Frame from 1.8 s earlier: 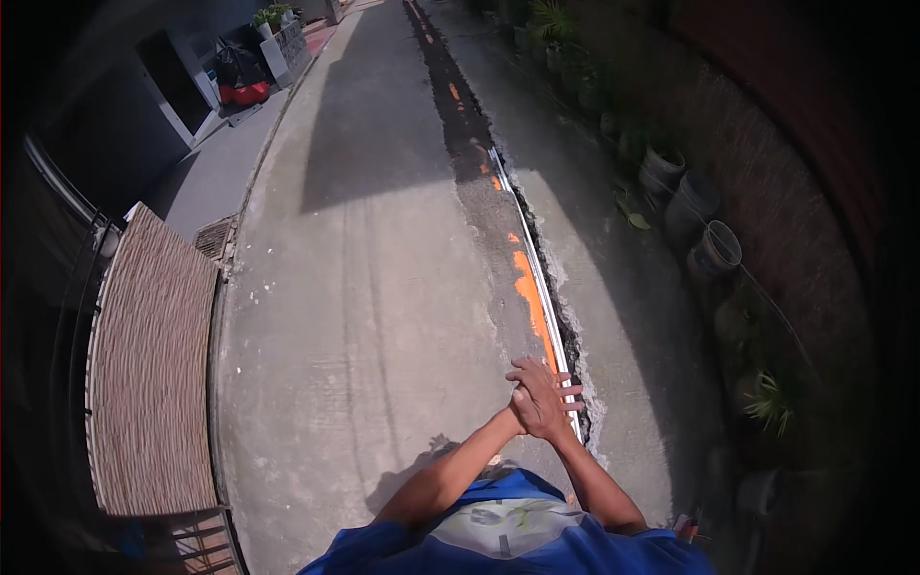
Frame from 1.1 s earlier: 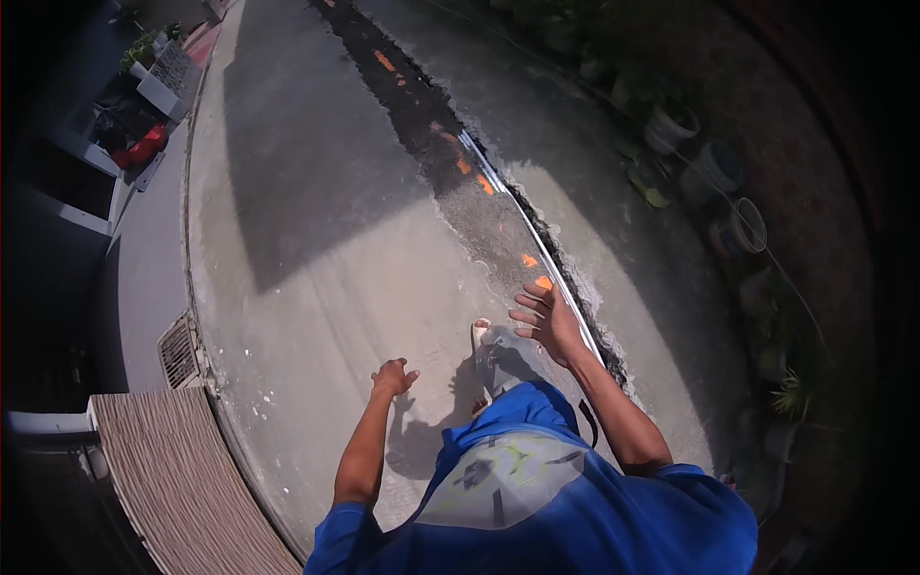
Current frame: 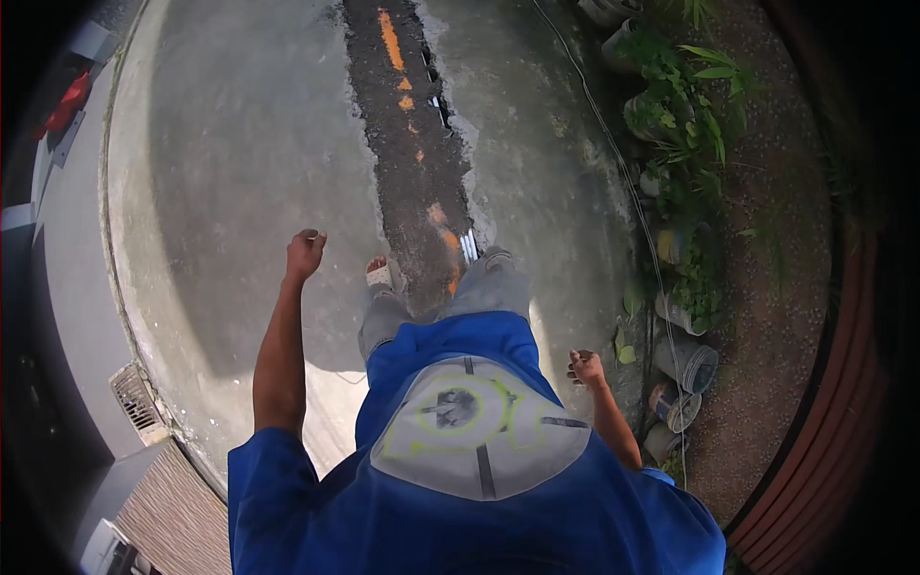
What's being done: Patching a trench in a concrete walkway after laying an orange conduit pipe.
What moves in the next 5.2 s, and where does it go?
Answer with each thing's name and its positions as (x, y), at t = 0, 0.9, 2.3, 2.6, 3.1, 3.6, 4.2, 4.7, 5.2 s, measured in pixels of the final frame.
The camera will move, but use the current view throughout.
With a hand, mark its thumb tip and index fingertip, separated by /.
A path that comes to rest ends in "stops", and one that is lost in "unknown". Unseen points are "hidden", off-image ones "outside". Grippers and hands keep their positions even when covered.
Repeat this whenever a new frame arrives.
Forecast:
left hand: (325, 231)/(315, 231) (446, 246)/(441, 266) (455, 212)/(458, 227) (476, 192)/(476, 208) (467, 231)/(474, 247) (451, 188)/(458, 203) (364, 169)/(372, 189) (242, 133)/(253, 149) (308, 153)/(314, 170)
right hand: (570, 350)/(570, 354) (607, 120)/(610, 125) (625, 155)/(628, 159) (631, 127)/(631, 133) (643, 149)/(643, 155) (637, 142)/(640, 147) (485, 67)/(483, 66) outside unknown

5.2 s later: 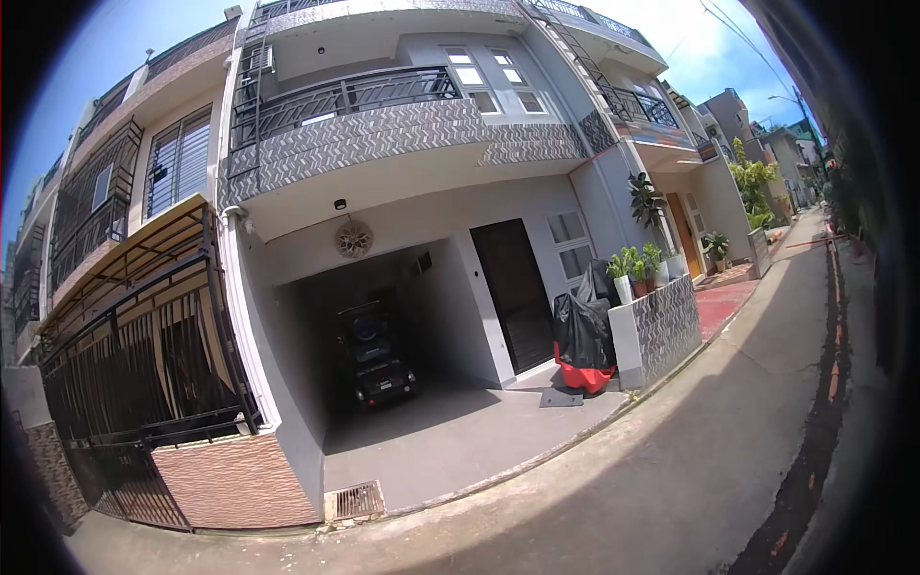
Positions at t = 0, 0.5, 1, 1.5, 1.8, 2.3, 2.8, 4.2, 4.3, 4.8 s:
left hand: outside outside outside outside outside outside (704, 514)/(699, 525) (720, 506)/(712, 516) (724, 508)/(716, 519) (715, 495)/(707, 504)

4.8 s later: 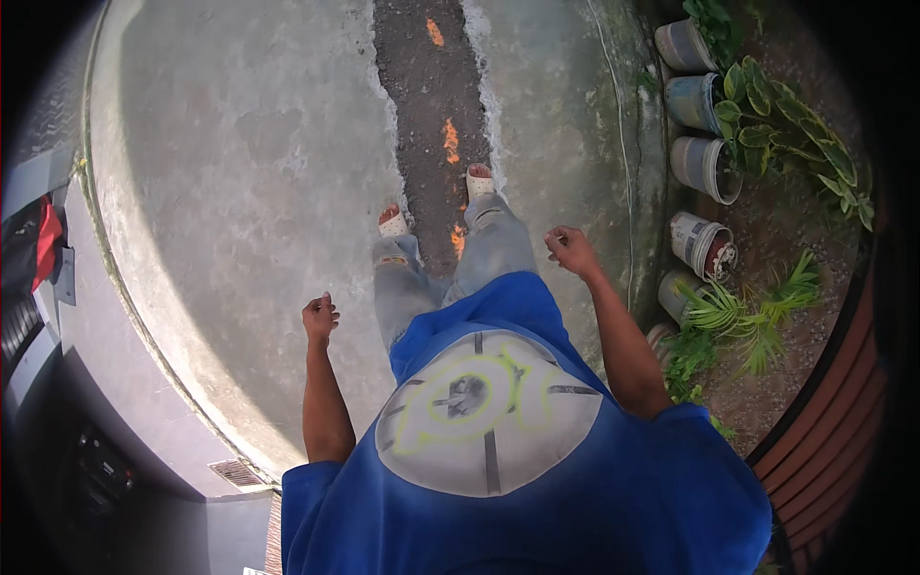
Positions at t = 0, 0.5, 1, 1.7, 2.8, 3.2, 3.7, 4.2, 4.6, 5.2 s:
left hand: (331, 290)/(334, 301) (376, 228)/(373, 239) (349, 208)/(355, 219) (421, 239)/(427, 250) (349, 73)/(350, 92) (305, 47)/(311, 65) (339, 31)/(338, 48) outside (291, 8)/(290, 24) outside
right hand: (545, 232)/(548, 234) (582, 183)/(580, 190) (572, 121)/(575, 125) (544, 49)/(547, 55) outside outside outside outside outside outside

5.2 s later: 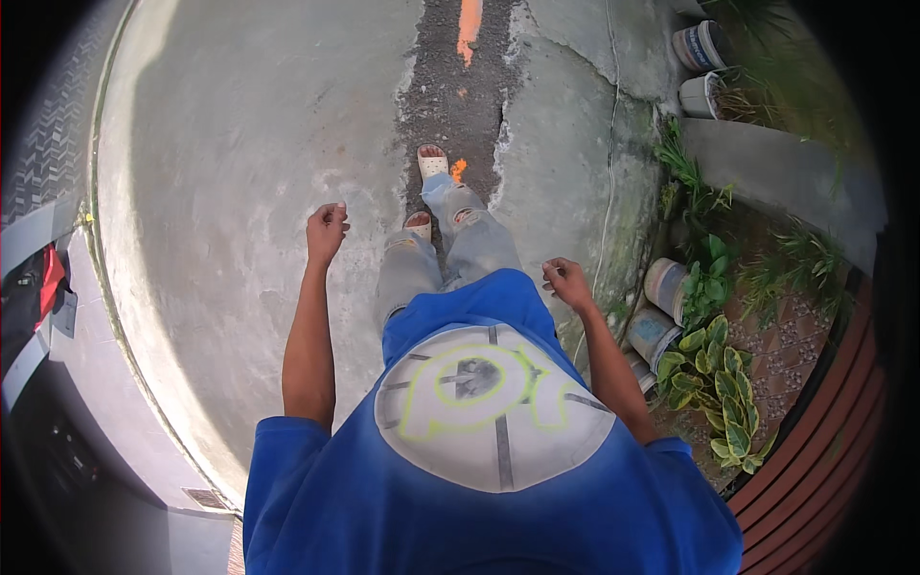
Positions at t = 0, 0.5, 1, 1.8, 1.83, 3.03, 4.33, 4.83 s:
left hand: (342, 204)/(343, 212) (308, 266)/(309, 274) (354, 346)/(355, 357) (345, 285)/(346, 296) (348, 290)/(349, 301) (340, 133)/(331, 143) (363, 86)/(355, 101) outside
right hand: (544, 264)/(543, 268) (543, 252)/(545, 255) (533, 197)/(535, 199) (533, 197)/(534, 199) (529, 195)/(531, 197) (488, 31)/(492, 39) (543, 25)/(548, 36) outside

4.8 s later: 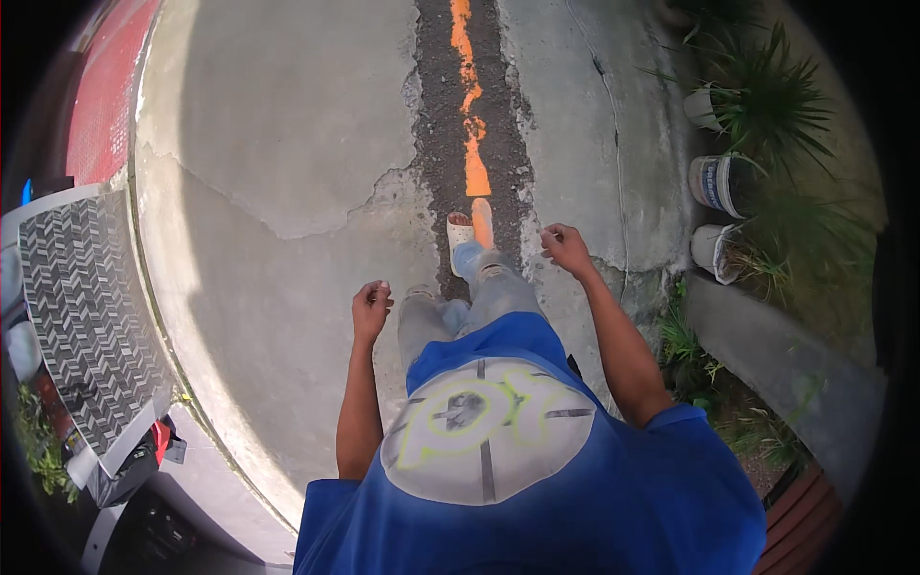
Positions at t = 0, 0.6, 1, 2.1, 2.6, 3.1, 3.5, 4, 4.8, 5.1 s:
left hand: (388, 283)/(388, 286) (341, 209)/(340, 222) (305, 124)/(307, 135) (313, 120)/(311, 131) (346, 146)/(340, 163) (323, 126)/(322, 139) (321, 108)/(319, 123) outside unknown
right hand: (543, 233)/(544, 235) (559, 199)/(567, 208) (570, 132)/(574, 143) (556, 167)/(558, 178) (579, 209)/(580, 219) (529, 97)/(533, 107) (508, 32)/(515, 40) outside unknown

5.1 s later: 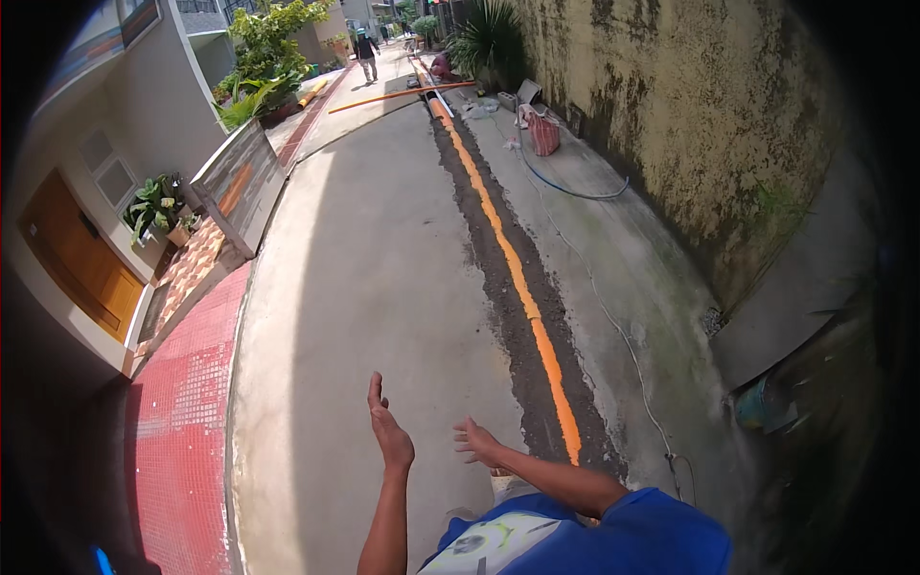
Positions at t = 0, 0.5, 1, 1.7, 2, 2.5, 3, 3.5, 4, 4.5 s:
left hand: (369, 402)/(374, 373) (347, 292)/(373, 293) (366, 166)/(369, 162) (342, 213)/(341, 217) (356, 143)/(356, 148) (351, 142)/(350, 145) (353, 116)/(352, 119) (355, 104)/(354, 107) (351, 109)/(349, 111) (357, 86)/(356, 88)
right hand: (464, 416)/(452, 428) (349, 282)/(344, 275) (387, 180)/(378, 193) (415, 163)/(421, 167) (415, 160)/(419, 165) (395, 101)/(397, 105) (398, 108)/(400, 111) (392, 107)/(392, 109) (387, 103)/(387, 104) (378, 88)/(378, 91)

